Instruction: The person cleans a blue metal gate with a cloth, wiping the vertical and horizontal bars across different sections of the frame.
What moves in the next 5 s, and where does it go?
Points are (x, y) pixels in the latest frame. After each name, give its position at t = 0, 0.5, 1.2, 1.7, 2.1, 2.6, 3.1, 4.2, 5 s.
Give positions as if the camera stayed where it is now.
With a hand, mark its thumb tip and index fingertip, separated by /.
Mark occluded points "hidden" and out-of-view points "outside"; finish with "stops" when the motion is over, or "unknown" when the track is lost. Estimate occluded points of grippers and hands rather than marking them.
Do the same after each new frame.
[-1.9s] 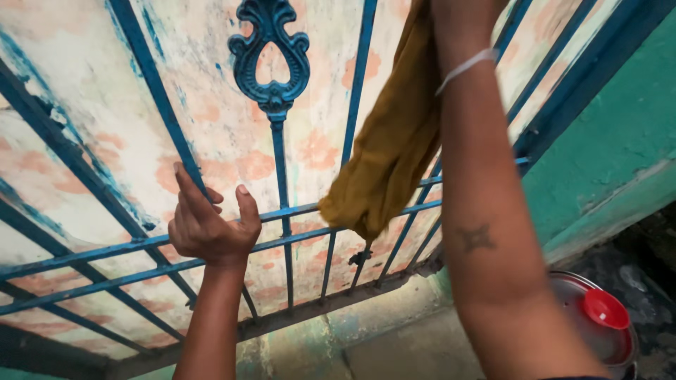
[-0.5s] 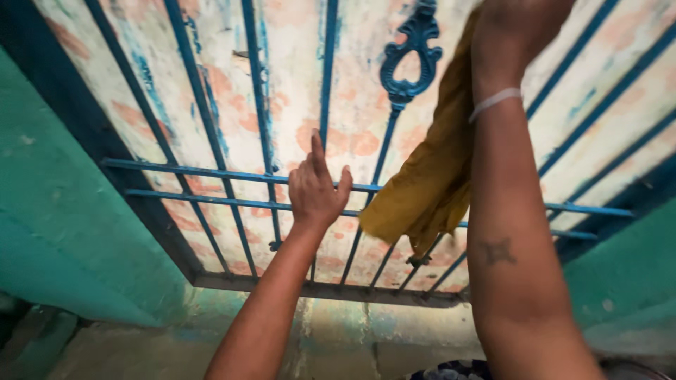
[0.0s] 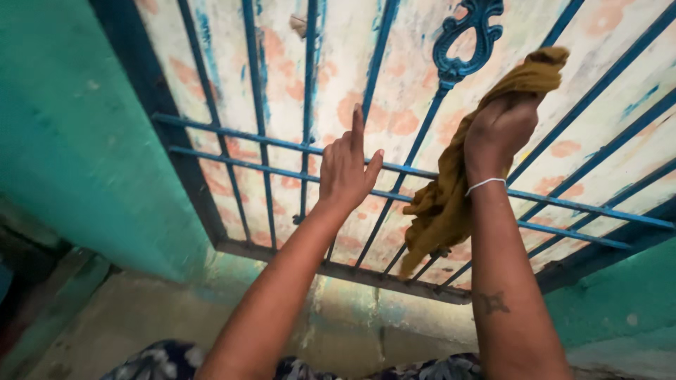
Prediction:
mustard yellow cloth: (456, 169) (426, 220) (224, 66) (273, 104) (310, 133) (316, 112) (322, 90) (409, 88) (391, 107)
left hand: (379, 154)/(354, 107) (404, 243)/(391, 190) outside unknown
right hand: (507, 92)/(513, 80) (434, 204)/(436, 181) (474, 172)/(480, 167) (475, 174)/(478, 169) stops

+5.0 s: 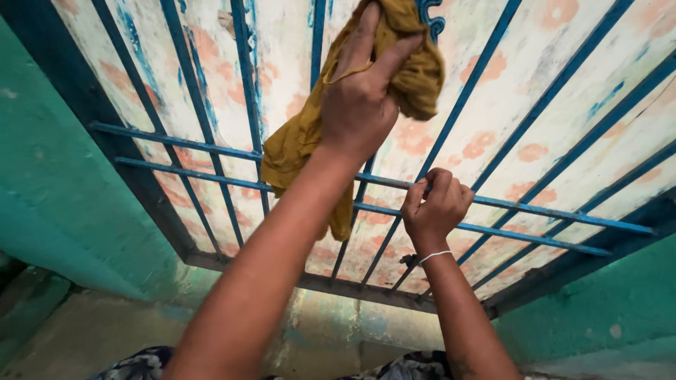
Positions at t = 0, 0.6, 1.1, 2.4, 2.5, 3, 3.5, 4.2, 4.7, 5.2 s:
mustard yellow cloth: (322, 111) (345, 120) (358, 115) (378, 113) (376, 114) (355, 147) (321, 167) (366, 261) (490, 132) (456, 138)
left hand: (376, 76)/(414, 36) outside outside (408, 57)/(371, 16) (403, 55)/(365, 17) (376, 101)/(355, 63) (275, 147)/(278, 135) (323, 248)/(338, 217) (258, 178)/(249, 157) (271, 190)/(256, 153)
right hand: (423, 180)/(427, 179) (423, 180)/(426, 179) (424, 180)/(426, 179) (425, 181)/(429, 180) (425, 181)/(429, 180) (424, 184)/(427, 182) (366, 240)/(357, 223) (357, 239)/(384, 191) outside outside

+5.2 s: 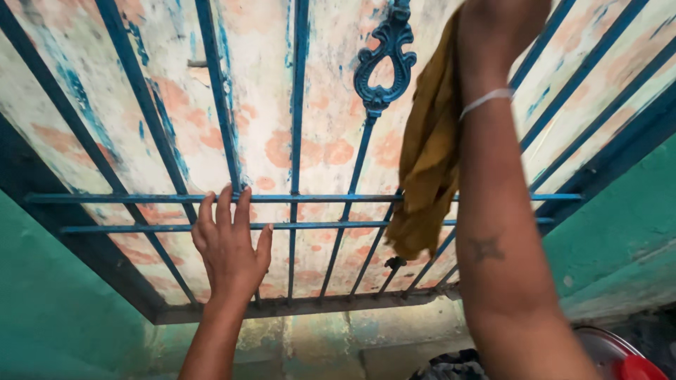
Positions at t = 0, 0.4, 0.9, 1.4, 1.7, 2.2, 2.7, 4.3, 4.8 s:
mustard yellow cloth: (431, 142) (400, 215) (389, 260) (308, 292) (415, 196) hidden hidden (513, 189) (556, 158)
left hand: (269, 226)/(247, 192) (281, 231)/(257, 194) (332, 264)/(344, 252) (312, 237)/(319, 224) (257, 226)/(252, 205) (263, 220)/(228, 182) (275, 222)/(231, 181) (269, 226)/(238, 178) (271, 233)/(237, 185)
right hand: outside (416, 124)/(422, 127) (424, 184)/(418, 175) (332, 311)/(325, 267) (472, 172)/(473, 167) unknown

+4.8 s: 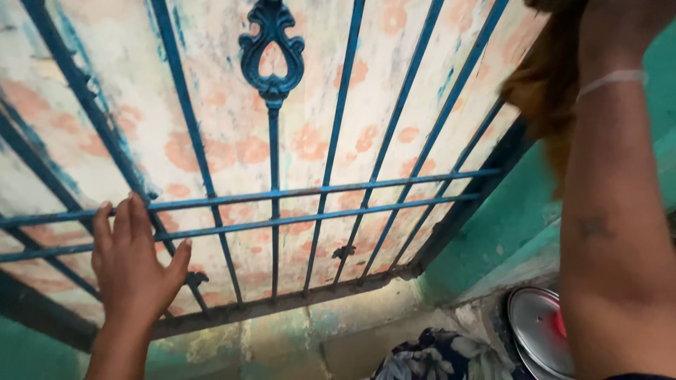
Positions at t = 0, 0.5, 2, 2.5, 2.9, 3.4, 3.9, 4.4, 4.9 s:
mustard yellow cloth: (466, 133) (503, 97) hidden (425, 151) (448, 101) (419, 97) (375, 153) (396, 84) (357, 123)
left hand: (185, 243)/(134, 196) (190, 240)/(142, 193) (179, 242)/(138, 195) (170, 245)/(127, 197) (169, 246)/(125, 197) (172, 247)/(130, 198) (168, 252)/(128, 201) (168, 251)/(126, 201) (175, 249)/(136, 199)

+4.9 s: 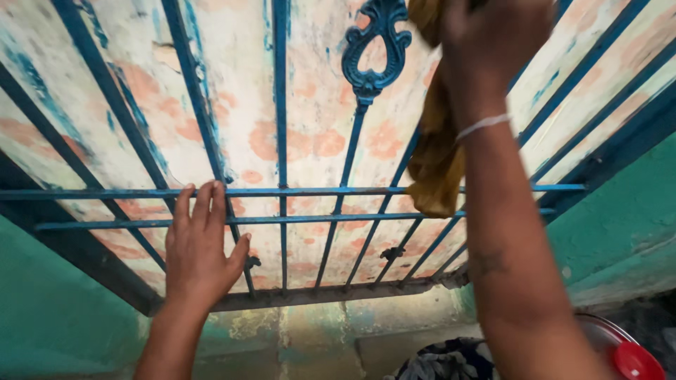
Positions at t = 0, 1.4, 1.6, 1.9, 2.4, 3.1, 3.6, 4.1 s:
mustard yellow cloth: (438, 132) hidden (356, 110) (339, 116) (368, 115) (403, 115) (371, 140) (382, 266)
left hand: (246, 236)/(219, 185) (243, 236)/(214, 185) (241, 237)/(213, 187) (239, 238)/(210, 185) (238, 239)/(209, 188) (238, 241)/(210, 190) (233, 238)/(204, 185) (325, 274)/(331, 241)

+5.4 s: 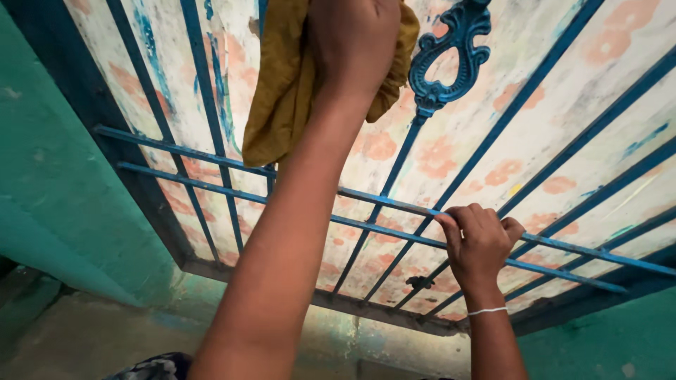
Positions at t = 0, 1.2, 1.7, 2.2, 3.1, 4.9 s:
mustard yellow cloth: (294, 79) (285, 165) (254, 138) (225, 112) hidden (105, 114)
left hand: outside (252, 153)/(239, 130) unknown

